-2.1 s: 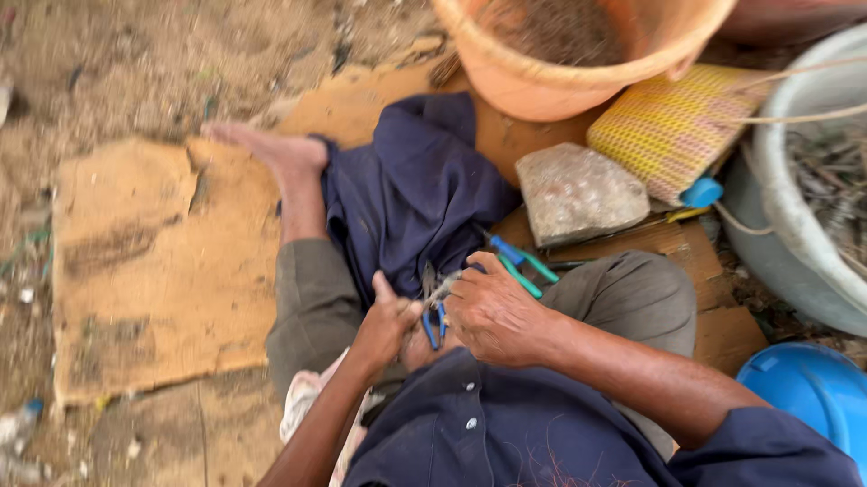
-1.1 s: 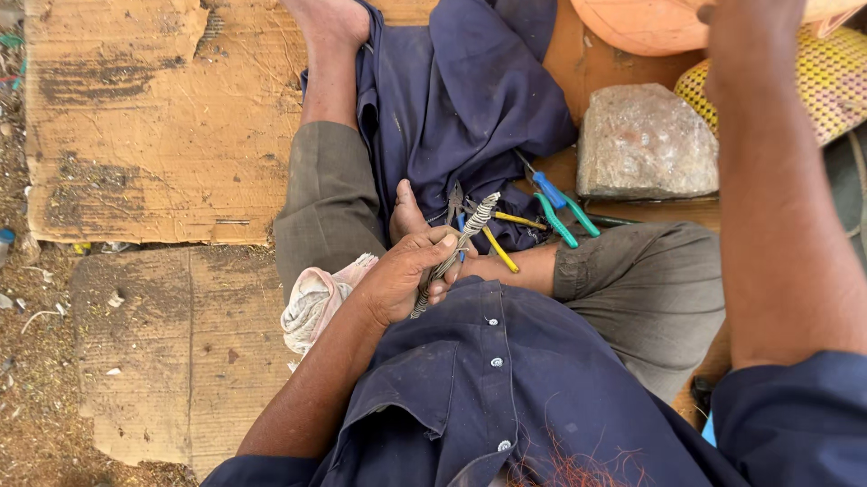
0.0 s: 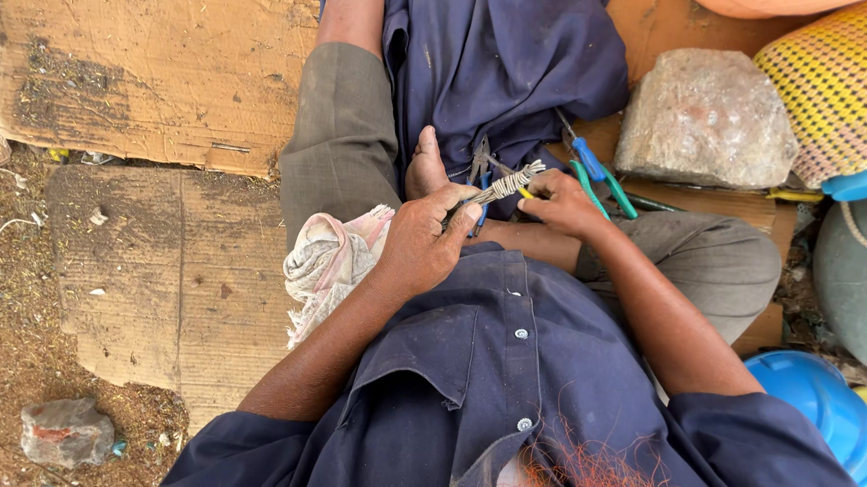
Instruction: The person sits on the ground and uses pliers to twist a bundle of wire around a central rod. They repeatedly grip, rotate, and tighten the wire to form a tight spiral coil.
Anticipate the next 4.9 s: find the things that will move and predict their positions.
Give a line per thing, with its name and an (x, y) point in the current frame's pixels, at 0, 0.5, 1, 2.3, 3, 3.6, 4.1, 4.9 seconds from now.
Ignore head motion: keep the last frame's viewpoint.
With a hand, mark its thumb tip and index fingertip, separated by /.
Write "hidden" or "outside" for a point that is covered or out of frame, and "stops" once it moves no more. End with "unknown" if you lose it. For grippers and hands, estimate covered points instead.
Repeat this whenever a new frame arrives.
coiled grey wire bundle: (496, 191) (484, 184) (488, 185) (447, 198) (464, 234) (455, 255) (457, 256) (457, 279)
yellow-handled pliers: (523, 191) (535, 201) (530, 211) (528, 198) stops
green-handled pliers: (596, 185) (596, 185) (596, 185) (616, 196) (584, 242) (543, 249) (537, 251) (539, 273)
left hand: (475, 210)/(479, 199) (475, 215)/(472, 195) (483, 219)/(487, 201) (431, 217)/(439, 208) (450, 250)/(439, 251) (429, 275)/(428, 268) (427, 279)/(434, 264) (434, 288)/(434, 286)
right hand: (522, 205)/(528, 197) (549, 226)/(538, 215) (515, 230)/(531, 199) (618, 212)/(636, 219) (612, 277)/(596, 240) (616, 268)/(567, 238) (608, 275)/(561, 239) (601, 284)/(579, 261)

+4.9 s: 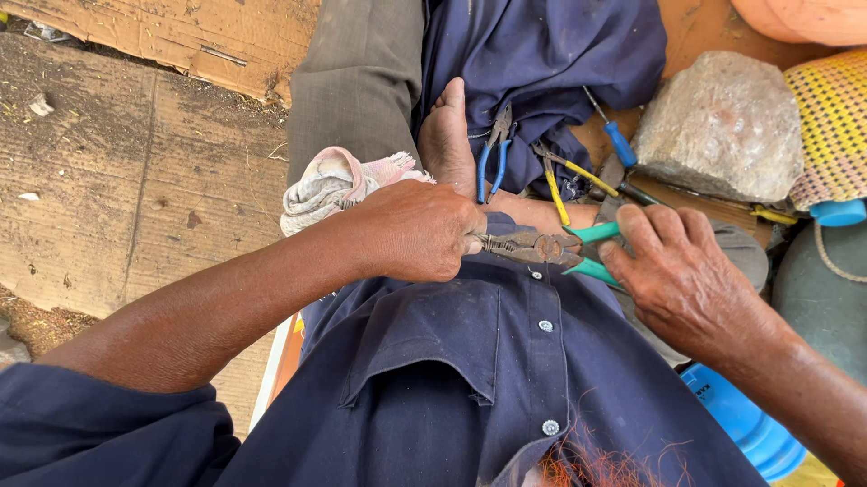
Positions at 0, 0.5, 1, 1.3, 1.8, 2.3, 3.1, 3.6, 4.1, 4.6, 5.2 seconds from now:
coiled grey wire bundle: (488, 242) (491, 213) (497, 227) (498, 229) (498, 238) (495, 232) (506, 242) (500, 246) (502, 244) (494, 219) (497, 230)
green-handled pliers: (577, 250) (586, 226) (585, 234) (578, 234) (579, 246) (587, 238) (575, 241) (578, 251) (581, 253) (597, 231) (578, 239)
left hand: (463, 248)/(459, 246) (473, 225)/(462, 224) (456, 245)/(464, 232) (458, 253)/(470, 241) (460, 250)/(470, 243) (454, 247)/(468, 238) (468, 258)/(471, 247) (461, 261)/(474, 246) (457, 256)/(469, 247) (475, 233)/(469, 229) (478, 242)/(471, 238)
right hand: (634, 271)/(615, 245) (649, 271)/(624, 232) (648, 264)/(615, 225) (643, 268)/(615, 226) (636, 274)/(623, 248) (663, 276)/(627, 232) (635, 276)/(617, 231) (643, 283)/(615, 254) (641, 285)/(613, 263) (648, 275)/(610, 239) (631, 277)/(605, 249)

